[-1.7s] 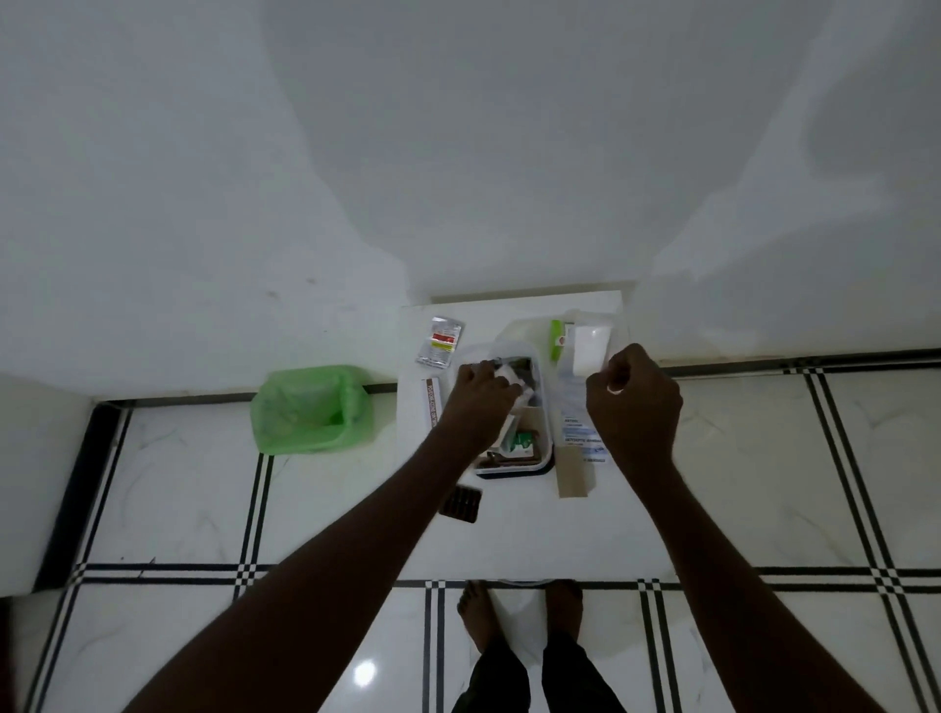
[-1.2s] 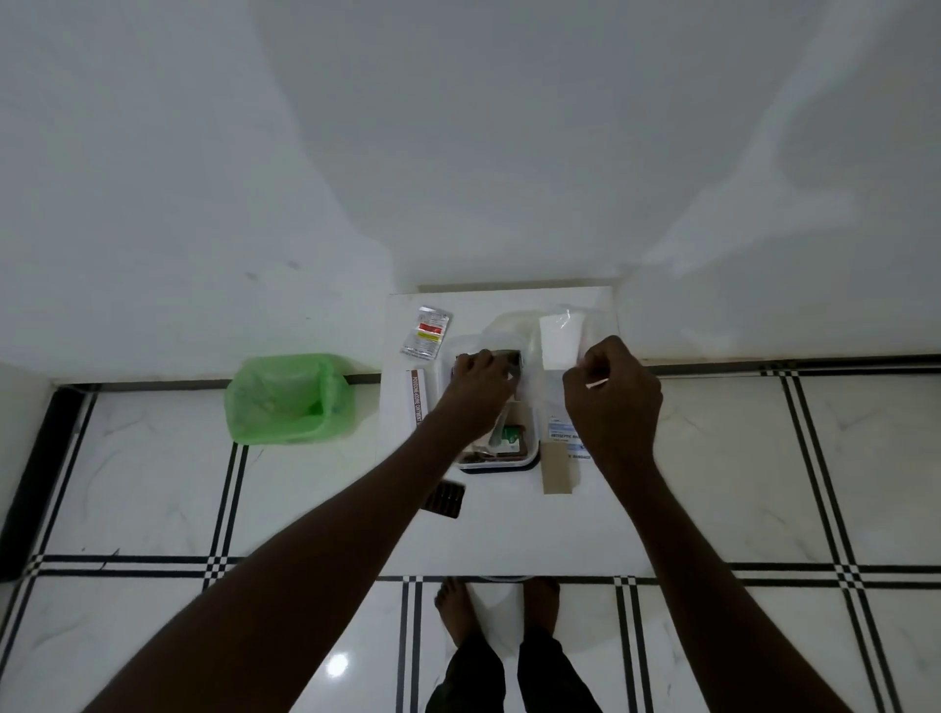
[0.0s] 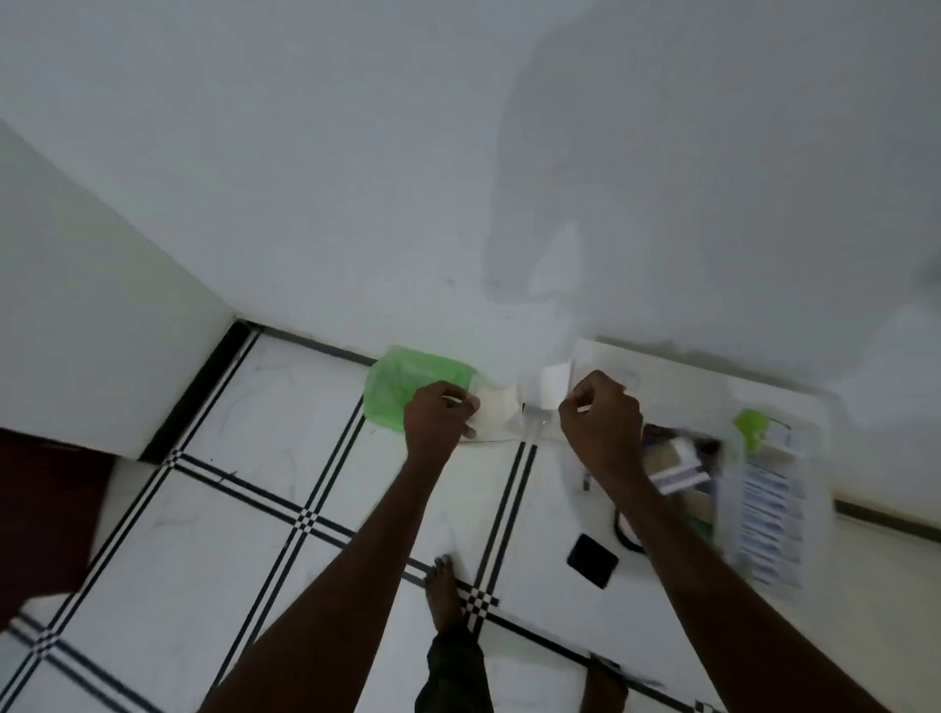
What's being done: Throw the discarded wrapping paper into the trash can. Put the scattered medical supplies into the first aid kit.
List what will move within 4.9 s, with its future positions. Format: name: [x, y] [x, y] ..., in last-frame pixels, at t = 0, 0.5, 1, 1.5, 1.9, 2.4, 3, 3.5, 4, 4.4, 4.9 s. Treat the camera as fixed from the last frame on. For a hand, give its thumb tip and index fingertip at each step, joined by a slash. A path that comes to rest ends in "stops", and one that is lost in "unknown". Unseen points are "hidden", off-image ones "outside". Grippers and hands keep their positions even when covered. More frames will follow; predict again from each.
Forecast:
white and clear wrapper: [551, 387] [445, 398] [430, 408] stops
cream paper wrapper: [496, 412] [404, 396] [402, 395] hidden hidden hidden hidden hidden hidden hidden hidden
tan bandage roll: hidden hidden hidden hidden hidden [725, 578] [758, 565] [653, 487] [647, 483] [644, 483] [658, 490]
dark pill blister pack: [593, 560] [593, 560] [593, 560] [593, 560] [593, 560] [593, 560] [594, 566] [589, 517] [677, 433] stops
left hand: [476, 404]/[467, 405] [392, 403]/[385, 402] [392, 399]/[389, 392] [400, 349]/[411, 348] [543, 375]/[568, 378] [614, 497]/[646, 525] [596, 591]/[592, 554] [578, 523]/[586, 515] [665, 428]/[673, 428] [639, 435]/[639, 442] [657, 433]/[667, 423]
right hand: [574, 404]/[575, 402] [435, 389]/[437, 394] [430, 404]/[428, 409] [437, 349]/[434, 351] [618, 368]/[602, 369] [709, 606]/[736, 569] [751, 597]/[796, 568] [682, 518]/[661, 478] [675, 535]/[674, 488] [673, 528]/[673, 479] [721, 498]/[716, 470]

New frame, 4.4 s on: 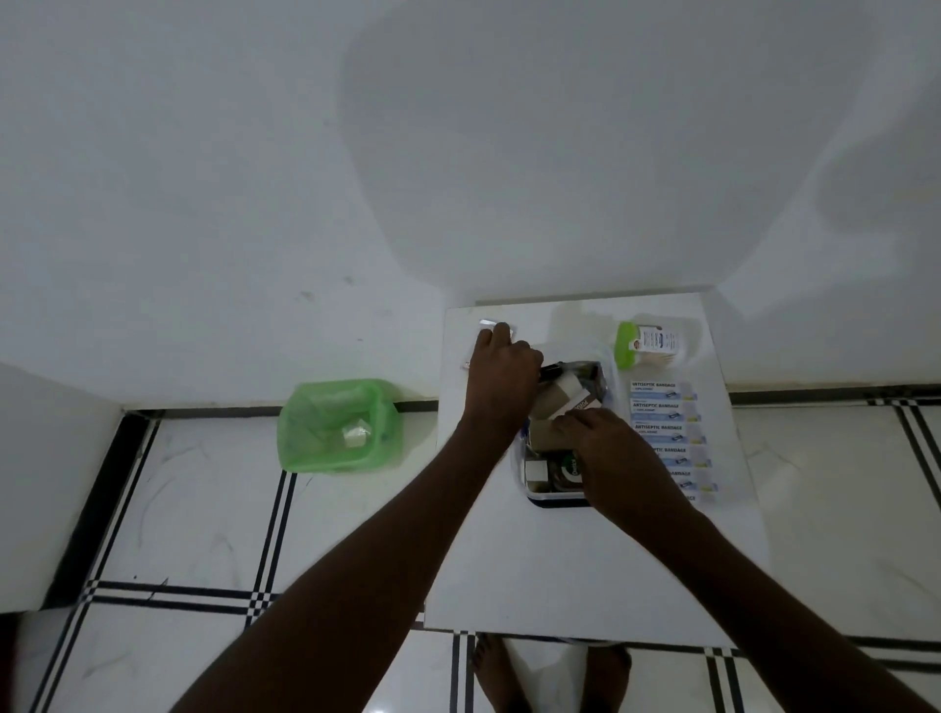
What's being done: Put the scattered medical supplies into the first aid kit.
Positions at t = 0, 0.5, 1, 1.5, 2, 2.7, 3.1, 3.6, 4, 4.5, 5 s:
green-lidded cotton swab jar: [645, 344] [645, 344] [639, 342] [550, 395] stops
slim white ointment box: hidden hidden hidden [479, 406] [469, 386] hidden hidden hidden hidden hidden hidden
slim white ointment box: [572, 404] [572, 404] [572, 404] hidden hidden [603, 368] [600, 392] [599, 393] [599, 393] [598, 394] [606, 402]
silver foil packet with red and yellow stripes: [491, 328] [491, 328] [491, 328] [491, 328] [491, 328] [491, 328] [491, 328] [494, 341] [496, 349] [549, 408] [565, 445]
left hand: [518, 383]/[519, 391] [525, 372]/[534, 360] [553, 374]/[558, 355] [495, 422]/[475, 393] [484, 405]/[455, 375] [534, 404]/[535, 375] [533, 406]/[538, 377] [488, 360]/[479, 343] [489, 367]/[467, 355] [533, 426]/[525, 423] [563, 421]/[535, 379]
right hand: [575, 468]/[561, 416] [601, 418]/[589, 390] [650, 364]/[647, 321] [563, 413]/[547, 356] [563, 373]/[559, 340] [599, 371]/[616, 357] [601, 410]/[609, 361] [566, 389]/[580, 342] [517, 395]/[535, 347] [609, 406]/[611, 361] [657, 458]/[709, 429]

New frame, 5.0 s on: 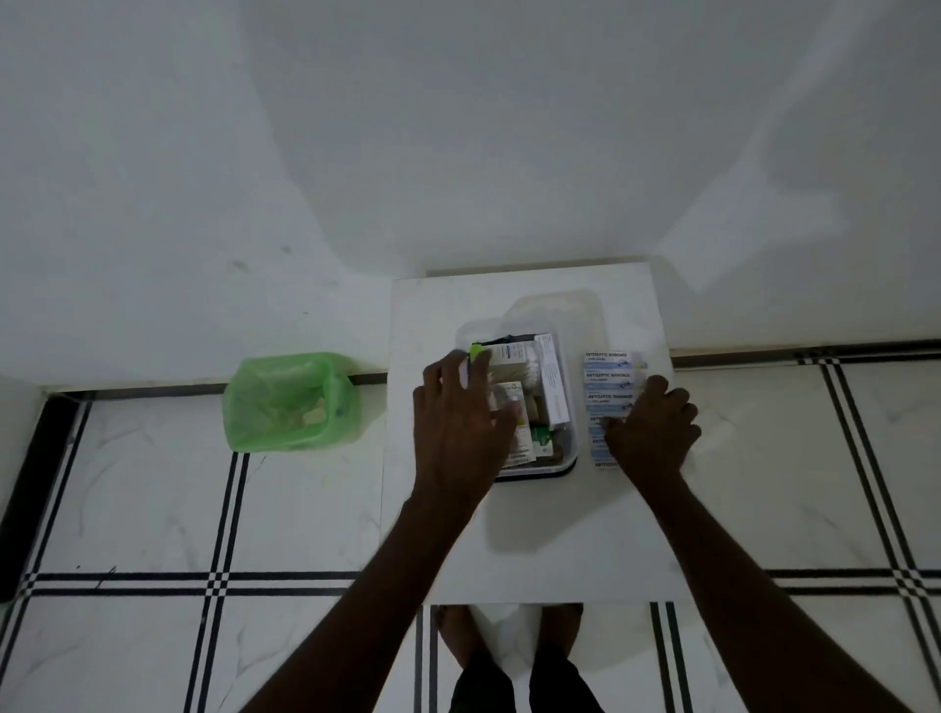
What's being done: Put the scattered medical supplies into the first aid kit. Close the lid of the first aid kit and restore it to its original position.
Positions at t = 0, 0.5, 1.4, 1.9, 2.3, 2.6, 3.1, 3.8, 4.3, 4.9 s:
strip of adhesive bandages: [612, 401] [610, 367] [505, 391] [505, 391] hidden hidden hidden hidden hidden hidden
dark first aid kit lid: [535, 473] [535, 473] [534, 474] [555, 337] [513, 378] [520, 376] [519, 372] [519, 367] [521, 370] [525, 376]
clear plastic first aid box: [520, 401] [520, 401] [519, 398] [519, 380] [509, 401] hidden hidden hidden hidden hidden
left hand: [511, 399]/[482, 357] [500, 393]/[469, 348] [470, 381]/[467, 390] [486, 370]/[480, 370] [463, 368]/[466, 360] [478, 365]/[467, 354] [469, 358]/[464, 363] [490, 420]/[473, 421] [465, 295]/[479, 322] [495, 319]/[476, 314]
right hand: [605, 429]/[653, 399] [630, 364]/[638, 333] [582, 421]/[580, 419] [561, 375]/[566, 340] [530, 375]/[531, 358] [575, 375]/[582, 370] [561, 388]/[578, 398] [556, 414]/[576, 414] [549, 278]/[548, 315] [549, 308]/[546, 329]

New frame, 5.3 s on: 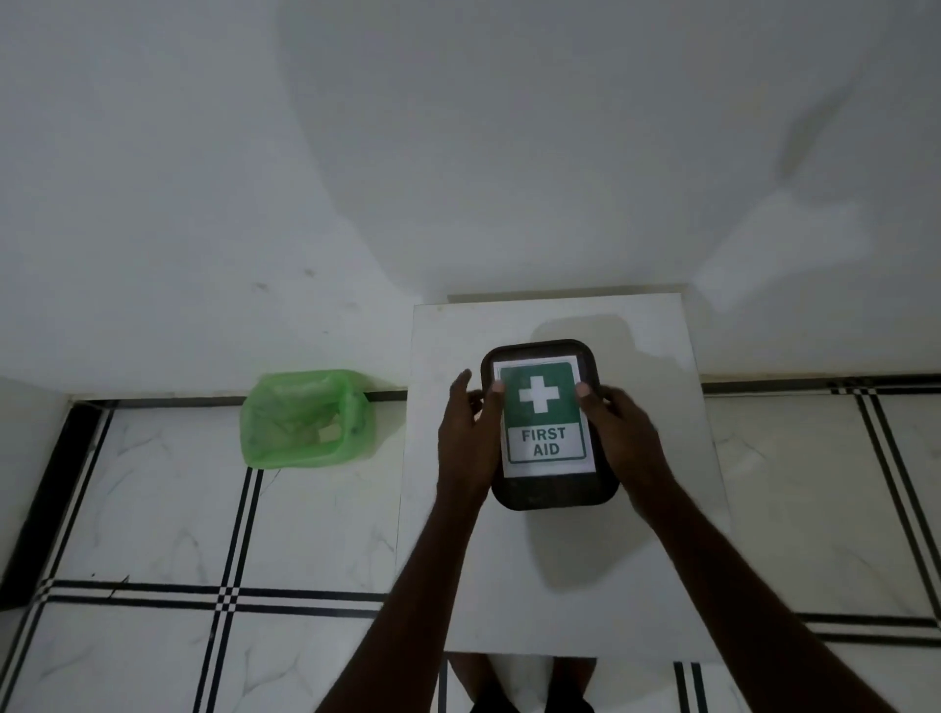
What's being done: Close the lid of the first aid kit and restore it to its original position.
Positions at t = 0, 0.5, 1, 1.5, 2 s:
left hand: [495, 380]/[468, 366] [520, 431]/[510, 424] [528, 361]/[512, 319] [525, 372]/[502, 330] [523, 425]/[486, 375]
right hand: [582, 387]/[582, 395] [566, 424]/[572, 426] [548, 334]/[548, 339] [563, 348]/[569, 343] [576, 422]/[594, 394]

